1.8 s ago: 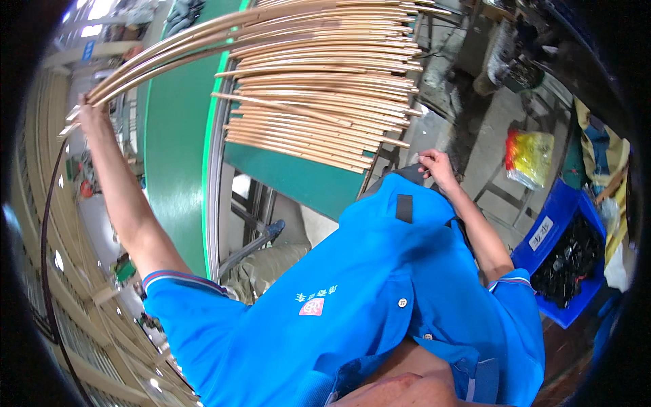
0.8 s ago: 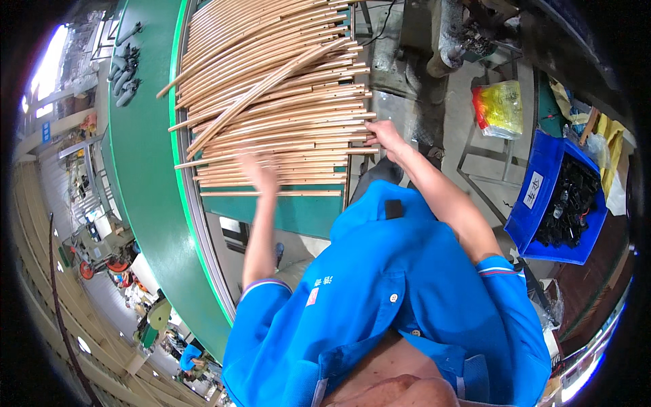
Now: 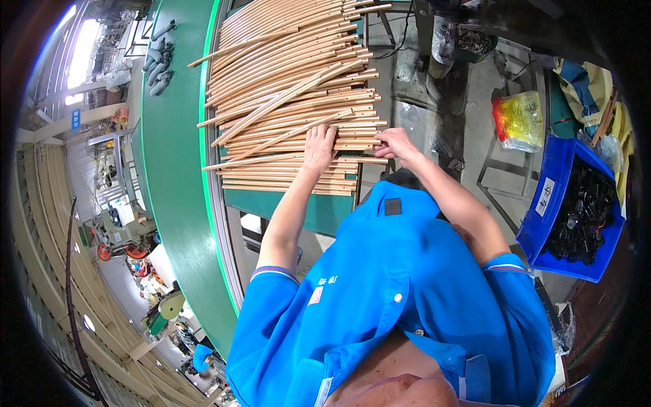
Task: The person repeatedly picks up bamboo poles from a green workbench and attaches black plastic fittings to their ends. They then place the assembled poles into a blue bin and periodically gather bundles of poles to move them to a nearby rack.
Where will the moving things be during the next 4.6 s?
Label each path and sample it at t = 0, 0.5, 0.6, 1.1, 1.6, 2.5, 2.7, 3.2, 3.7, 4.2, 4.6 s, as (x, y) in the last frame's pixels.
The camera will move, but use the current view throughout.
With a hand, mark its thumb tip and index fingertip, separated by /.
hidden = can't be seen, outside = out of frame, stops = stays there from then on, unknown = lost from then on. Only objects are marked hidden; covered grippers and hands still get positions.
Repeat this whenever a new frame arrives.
bundle of bamboo poles: (299, 140) (299, 129) (294, 123) (257, 108) (198, 105) (297, 92) hidden hidden hidden hidden hidden
bamboo pole: (285, 189) (285, 189) (285, 189) (285, 189) (285, 189) (285, 189) (285, 189) (285, 189) (292, 185) (361, 197) (418, 191)
left hand: (333, 144)/(334, 130) (323, 130)/(329, 116) (316, 119)/(318, 101) (271, 103)/(261, 90) (129, 124)/(131, 125) (219, 135)/(211, 144) (262, 182)/(251, 192) (286, 169)/(274, 175) (287, 186)/(281, 178) (347, 206)/(351, 195) (402, 194)/(403, 184)
right hand: (376, 136)/(375, 142) (368, 102)/(373, 91) (366, 102)/(370, 93) (332, 82)/(324, 80) (414, 139)/(413, 141) (438, 160)/(437, 161) (440, 156)/(440, 157) (440, 156)/(439, 155) (569, 200)/(571, 194) (566, 208)/(576, 205) (542, 157)/(541, 146)

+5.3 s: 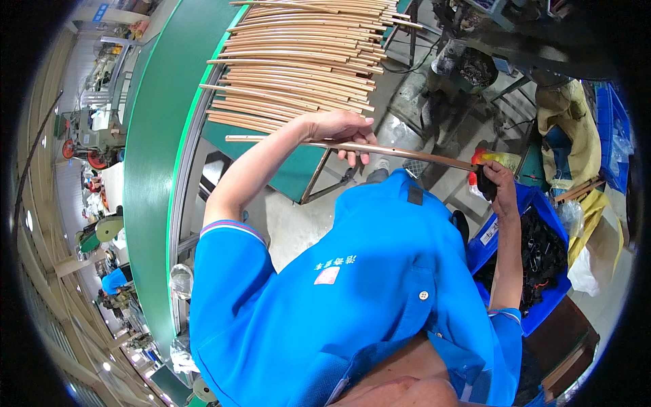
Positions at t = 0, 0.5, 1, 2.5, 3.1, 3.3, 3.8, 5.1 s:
bamboo pole: (351, 147) (379, 138) (357, 87) (384, 43) (299, 99) (270, 153) (275, 158) (275, 158)
bamboo pole: hidden hidden hidden hidden hidden (269, 134) (269, 134) (387, 170)
black plastic fitting: (485, 182) (471, 187) (421, 118) (458, 75) (389, 104) (302, 170) (293, 165) (293, 165)
left hand: (373, 120)/(375, 150) (394, 154)/(390, 143) (408, 116)/(409, 103) (421, 58)/(419, 53) (371, 110)/(377, 102) (295, 163)/(298, 160) (270, 136)/(272, 126) (385, 179)/(390, 170)
right hand: (485, 169)/(480, 167) (467, 186)/(464, 174) (442, 135)/(451, 108) (477, 88)/(482, 91) (503, 86)/(504, 84) (506, 82)/(506, 78) (491, 69)/(488, 64) (542, 232)/(548, 231)

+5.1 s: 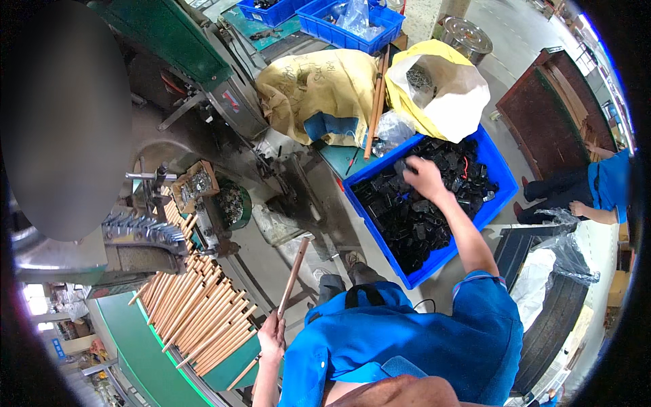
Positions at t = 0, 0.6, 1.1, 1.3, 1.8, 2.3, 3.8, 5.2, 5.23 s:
bamboo pole: (282, 310) (280, 299) (269, 300) (261, 309) (249, 311) (227, 310) (189, 271) (248, 354) (247, 353)
black plastic fitting: hidden hidden (422, 172) (411, 179) (303, 212) (289, 230) (216, 240) (262, 340) (261, 340)
left hand: (283, 320)/(280, 312) (282, 309)/(276, 301) (274, 303)/(268, 292) (268, 307)/(262, 298) (253, 303)/(261, 303) (243, 295)/(241, 290) (208, 252)/(203, 249) (256, 348)/(252, 343) (255, 348)/(251, 343)
right hand: (403, 172)/(406, 162) (426, 145)/(427, 141) (420, 178)/(427, 168) (403, 174)/(407, 173) (292, 216)/(290, 205) (282, 229)/(277, 221) (231, 226)/(221, 216) (256, 165)/(252, 158) (256, 165)/(254, 157)

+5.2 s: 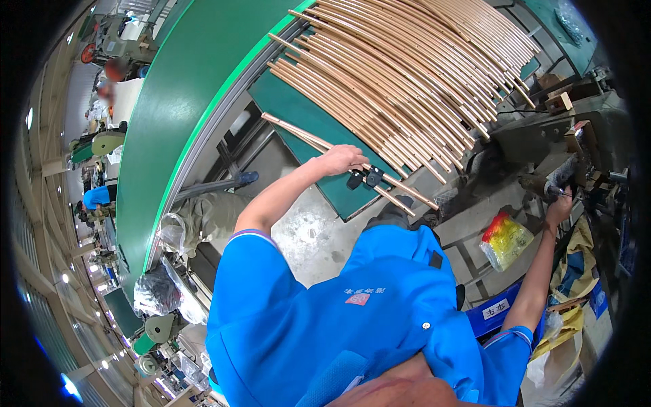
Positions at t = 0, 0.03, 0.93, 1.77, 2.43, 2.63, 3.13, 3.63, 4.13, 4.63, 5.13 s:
bamboo pole: (336, 117) (336, 117) (391, 166) (480, 242) (476, 227) (475, 225) (465, 217) (467, 207) (475, 212) (535, 149) (541, 153)
black plastic fitting: hidden hidden hidden (521, 314) (532, 283) (533, 275) (530, 281) (542, 272) (500, 249) (553, 191) (551, 194)
left hand: (361, 170)/(366, 162) (360, 167)/(365, 160) (375, 162)/(392, 159) (473, 242)/(476, 235) (468, 228)/(474, 220) (467, 227)/(470, 218) (466, 225)/(466, 215) (472, 216)/(469, 206) (488, 242)/(489, 227) (545, 182)/(558, 173) (547, 181)/(553, 169)
right hand: (564, 189)/(567, 183) (564, 190)/(567, 184) (557, 171)/(559, 169) (516, 311)/(522, 310) (531, 280)/(534, 273) (527, 273)/(533, 270) (546, 275)/(535, 252) (552, 267)/(534, 247) (504, 255)/(504, 247) (560, 212)/(574, 201) (558, 218)/(571, 210)

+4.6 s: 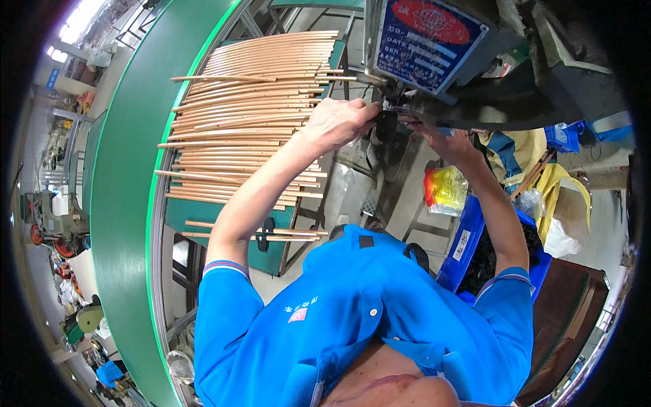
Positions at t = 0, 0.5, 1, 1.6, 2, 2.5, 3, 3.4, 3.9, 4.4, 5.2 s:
bamboo pole: (331, 116) (350, 112) (359, 107) (306, 198) (251, 223) hidden hidden hidden hidden hidden hidden
bamboo pole: hidden hidden hidden (229, 201) (229, 201) (229, 201) (249, 189) (345, 205) (346, 200) (334, 191) (336, 110)
black plastic fitting: (386, 124) (396, 127) (385, 126) (343, 203) (272, 223) hidden hidden hidden hidden hidden hidden
black plastic fitting: hidden hidden hidden hidden hidden hidden hidden (505, 257) (458, 206) (437, 188) (389, 120)
left hand: (369, 126)/(375, 109) (377, 123)/(378, 110) (361, 120)/(362, 110) (321, 203)/(320, 194) (258, 228)/(260, 220) (229, 207)/(232, 198) (244, 197)/(247, 188) (349, 212)/(353, 200) (353, 208)/(352, 197) (351, 198)/(344, 190) (376, 118)/(378, 108)
right hand: (414, 130)/(413, 110) (426, 135)/(430, 119) (399, 112)/(399, 114) (427, 113)/(428, 105) (436, 105)/(432, 102) (416, 118)/(414, 112) (493, 244)/(498, 240) (494, 257)/(503, 250) (455, 198)/(455, 192) (432, 186)/(431, 178) (413, 123)/(412, 108)

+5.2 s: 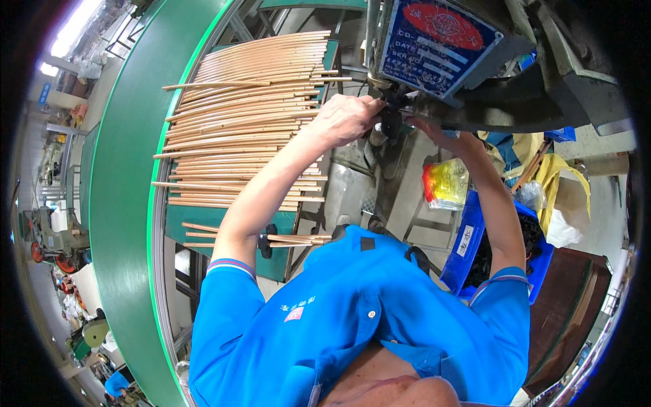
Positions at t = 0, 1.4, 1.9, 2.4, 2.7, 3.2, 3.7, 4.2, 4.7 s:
bamboo pole: (336, 113) (316, 145) (247, 219) (249, 224) stops
bamboo pole: hidden (232, 205) (232, 205) (232, 205) (262, 198) (354, 201) (346, 196) (323, 196) (326, 195)
black plastic fitting: (391, 121) (380, 139) (258, 226) stops
black plastic fitting: hidden hidden hidden hidden hidden (488, 221) (464, 202) (444, 185) (383, 204)
left hand: (377, 120)/(377, 109) (355, 147)/(356, 140) (246, 218)/(249, 208) (224, 214)/(230, 205) (254, 210)/(263, 199) (363, 210)/(361, 202) (363, 205)/(359, 197) (342, 195)/(345, 195) (371, 207)/(362, 198)
right hand: (413, 123)/(411, 107) (428, 110)/(424, 107) (429, 107)/(431, 100) (388, 104)/(390, 93) (429, 139)/(431, 134) (483, 218)/(488, 212) (475, 194)/(467, 187) (444, 169)/(438, 177) (382, 212)/(390, 205)

